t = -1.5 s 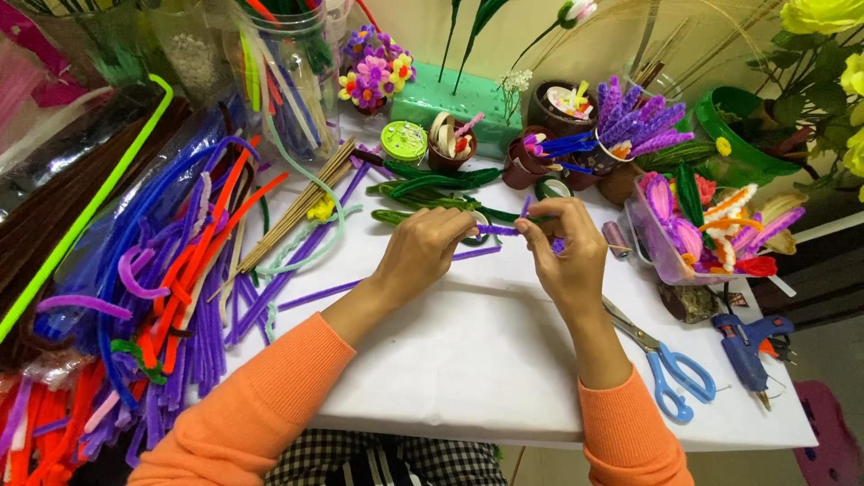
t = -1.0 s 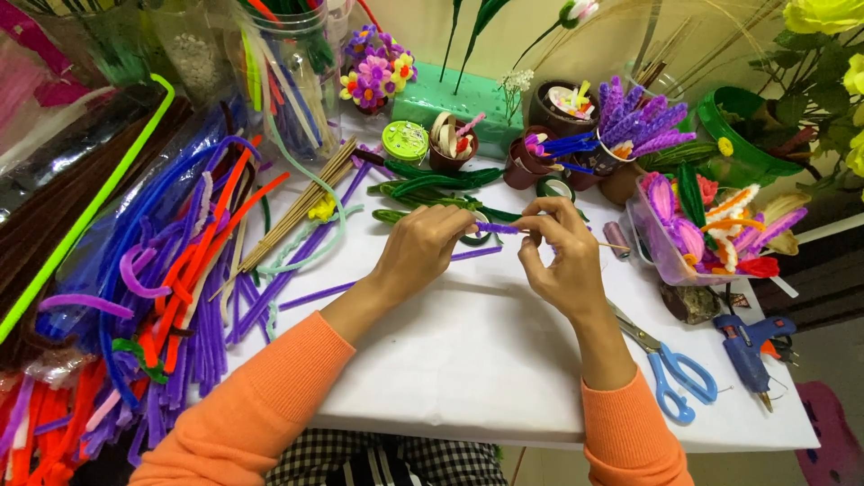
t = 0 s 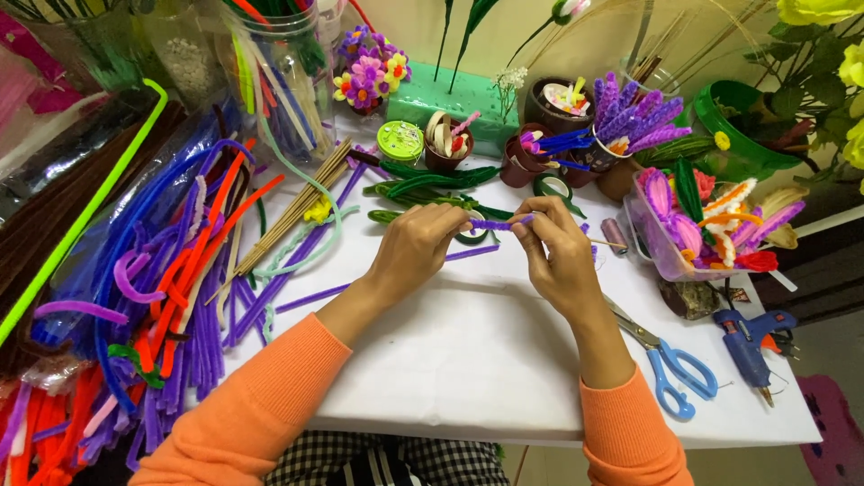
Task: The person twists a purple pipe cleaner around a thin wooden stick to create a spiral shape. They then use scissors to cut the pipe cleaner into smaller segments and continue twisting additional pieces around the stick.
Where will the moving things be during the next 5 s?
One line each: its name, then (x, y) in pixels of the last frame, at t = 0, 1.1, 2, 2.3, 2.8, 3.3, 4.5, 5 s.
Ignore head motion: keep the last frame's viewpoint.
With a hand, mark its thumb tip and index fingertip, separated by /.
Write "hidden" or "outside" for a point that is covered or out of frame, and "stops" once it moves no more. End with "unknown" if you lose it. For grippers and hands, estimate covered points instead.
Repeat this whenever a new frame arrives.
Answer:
short coiled purple pipe cleaner: (491, 225) (493, 229) (493, 230) (487, 229) (478, 240) (471, 246) (461, 257) (461, 283)
thin wooden stick: (547, 234) (550, 238) (550, 238) (545, 238) (539, 243) (537, 252) (605, 202) (613, 197)
left hand: (461, 221)/(467, 228) (462, 224)/(468, 228) (463, 226)/(471, 230) (463, 229)/(464, 233) (456, 241)/(465, 242) (459, 248)/(471, 245) (464, 270)/(461, 265) (443, 261)/(441, 252)
right hand: (520, 221)/(513, 228) (517, 238)/(512, 232) (521, 218)/(527, 211) (512, 231)/(512, 228) (495, 238)/(495, 239) (483, 245)/(484, 243) (625, 228)/(625, 229) (634, 226)/(631, 222)

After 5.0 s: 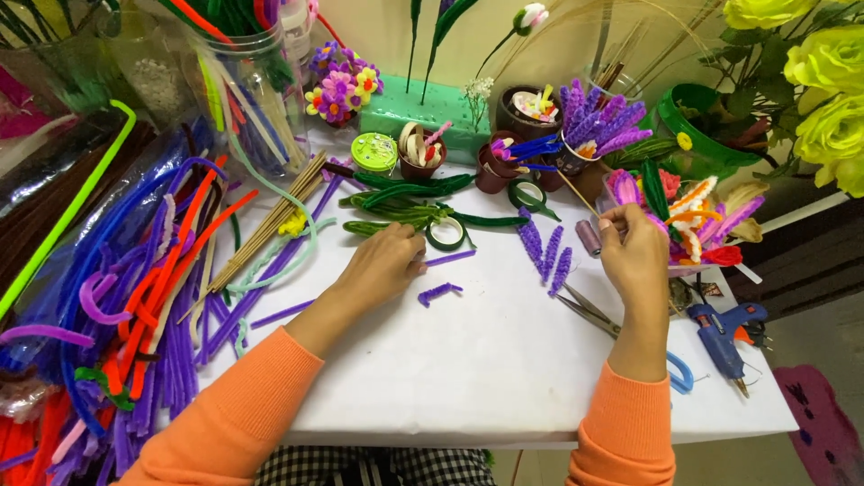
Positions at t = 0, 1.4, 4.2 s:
thin wooden stick: (583, 200) (574, 226) hidden
long purple pipe cleaner: (319, 301) (347, 274) (346, 270)
left hand: (420, 270)/(418, 261) (408, 246)/(411, 251) (407, 243)/(408, 247)
right hand: (604, 227)/(602, 223) (578, 259)/(580, 251) outside

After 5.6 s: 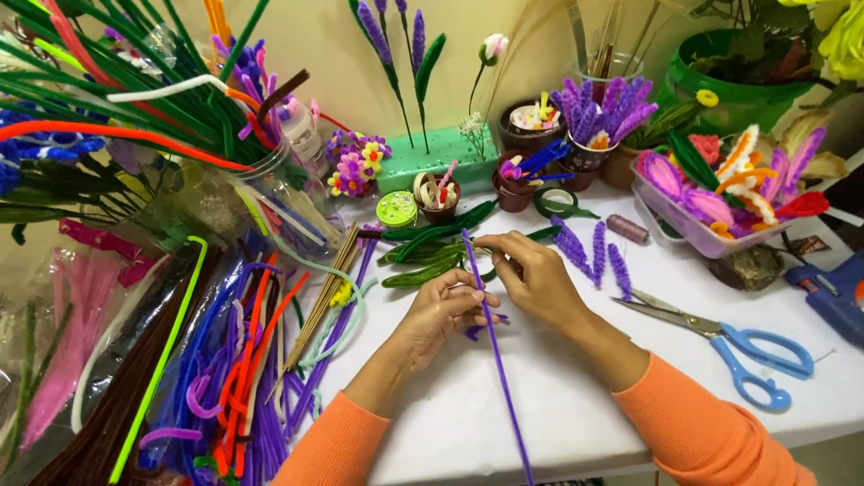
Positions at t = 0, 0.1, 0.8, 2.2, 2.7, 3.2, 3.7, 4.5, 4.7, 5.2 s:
thin wooden stick: (547, 285) (552, 291) (560, 284) (570, 282) (563, 301) (577, 280) (585, 274) (581, 267) stops
long purple pipe cleaner: (498, 359) (493, 355) (576, 338) (530, 312) (576, 170) (528, 202) (532, 217) (514, 301) (509, 301) (505, 301)
left hand: (485, 294)/(483, 285) (485, 294)/(483, 286) (459, 262)/(465, 270) (462, 268)/(468, 278) (461, 272)/(469, 283) (460, 273)/(470, 284) (464, 276)/(473, 286) (463, 274)/(468, 285) (466, 276)/(465, 283) (467, 279)/(470, 295)
right hand: (495, 257)/(475, 243) (497, 259)/(475, 244) (485, 269)/(468, 265) (475, 274)/(478, 278) (478, 280)/(487, 272) (485, 281)/(477, 278) (492, 270)/(484, 277) (486, 276)/(480, 276) stops

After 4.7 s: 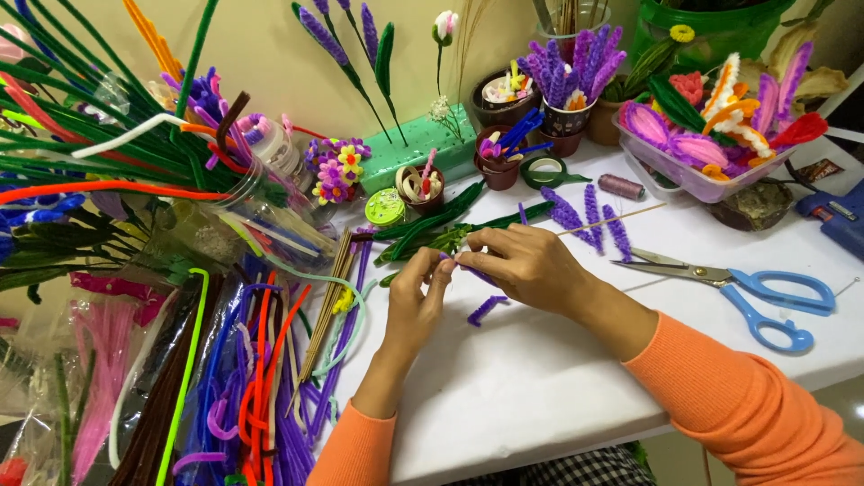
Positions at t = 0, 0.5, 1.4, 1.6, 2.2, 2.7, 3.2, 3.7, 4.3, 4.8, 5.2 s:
thin wooden stick: (563, 234) (560, 237) (567, 261) (573, 252) (542, 173) (545, 171) (550, 192) (555, 223) (554, 238) (562, 247) (571, 266)
long purple pipe cleaner: (497, 279) (494, 280) (507, 171) (543, 174) (421, 160) (461, 162) (578, 238) (568, 237) (572, 244) (575, 252) (595, 261)
left hand: (451, 261)/(452, 268) (454, 264)/(460, 280) (467, 276)/(472, 283) (466, 273)/(471, 282) (438, 250)/(451, 271) (440, 253)/(454, 269) (443, 252)/(455, 269) (459, 262)/(466, 279) (462, 269)/(464, 284) (471, 279)/(471, 292) (476, 283)/(478, 288)
right hand: (469, 257)/(464, 261) (468, 260)/(464, 263) (483, 266)/(482, 235) (480, 259)/(499, 217) (470, 245)/(472, 238) (456, 271)/(461, 256) (473, 256)/(468, 256) (475, 253)/(471, 250) (474, 260)/(470, 261) (479, 265)/(479, 275) (489, 271)/(487, 282)

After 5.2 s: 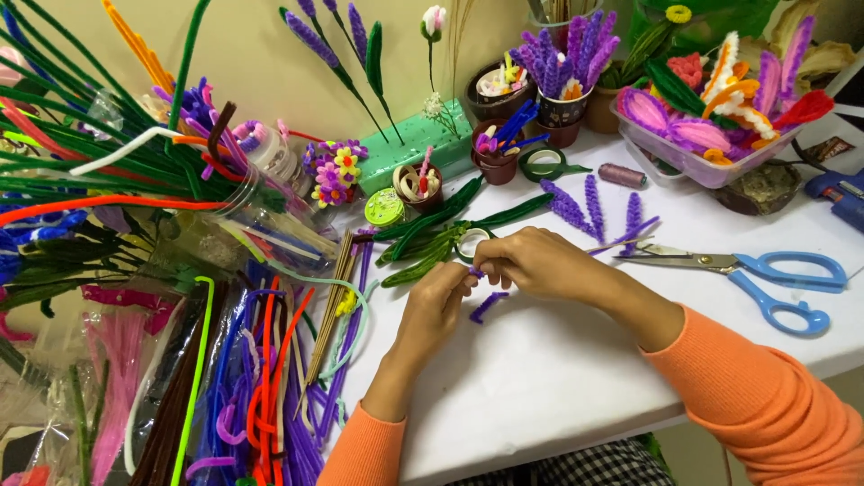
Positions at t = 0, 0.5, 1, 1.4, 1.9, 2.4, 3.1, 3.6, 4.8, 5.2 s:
thin wooden stick: (570, 258) (572, 258) (569, 243) (571, 224) (571, 256) (572, 247) (568, 218) (567, 217) (559, 239) (569, 264)
long purple pipe cleaner: (594, 251) (572, 222) (480, 263) (432, 314) (464, 157) (464, 182) (497, 194) (511, 291) (471, 198) (442, 186)
left hand: (474, 278)/(477, 283) (461, 268)/(465, 281) (455, 260)/(464, 278) (459, 263)/(467, 276) (465, 270)/(471, 277) (465, 271)/(469, 275) (456, 268)/(462, 275) (454, 264)/(460, 273) (462, 269)/(471, 279) (474, 276)/(478, 287)
right hand: (486, 266)/(485, 277) (482, 253)/(480, 260) (487, 255)/(478, 260) (471, 261)/(474, 266) (471, 266)/(474, 269) (475, 257)/(474, 251) (478, 250)/(483, 260) (472, 258)/(475, 263) (473, 258)/(473, 254) (483, 275)/(478, 272)

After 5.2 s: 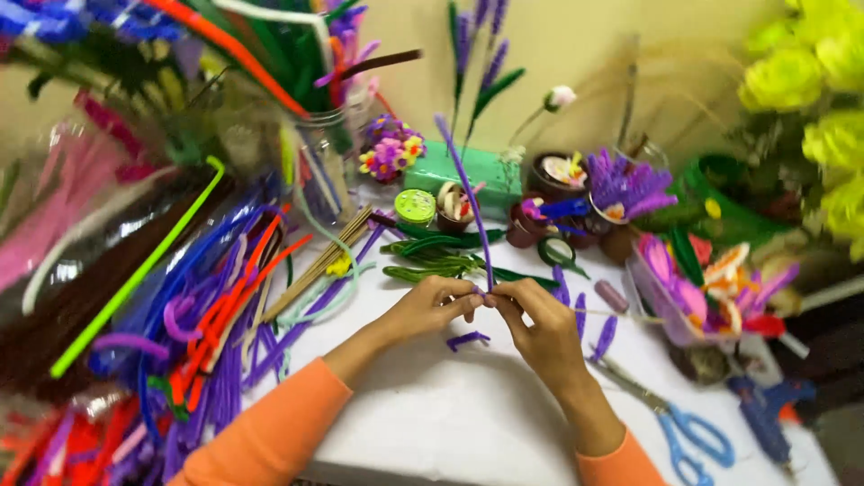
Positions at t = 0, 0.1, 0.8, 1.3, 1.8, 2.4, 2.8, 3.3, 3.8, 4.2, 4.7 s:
thin wooden stick: (575, 309) (568, 312) (548, 285) (523, 211) (527, 228) (559, 305) (515, 200) (548, 231) (557, 283) (551, 312) (540, 309)
long purple pipe cleaner: (474, 205) (502, 241) (445, 260) (459, 266) (464, 281) (483, 305) (436, 191) (531, 239) (500, 273) (496, 294) (505, 281)
left hand: (479, 298)/(480, 310) (479, 300)/(474, 316) (462, 298)/(469, 295) (441, 270)/(455, 280) (453, 273)/(462, 285) (472, 312)/(482, 315) (449, 270)/(460, 279) (464, 283)/(473, 293) (463, 285)/(470, 285) (458, 299)/(471, 299) (461, 302)/(476, 301)
right hand: (491, 299)/(489, 295) (487, 300)/(482, 299) (490, 285)/(477, 295) (492, 276)/(470, 285) (466, 283)/(460, 284) (472, 295)/(476, 294) (482, 265)/(477, 259) (465, 286)/(465, 282) (472, 282)/(462, 281) (471, 296)/(472, 298) (476, 297)/(486, 288)

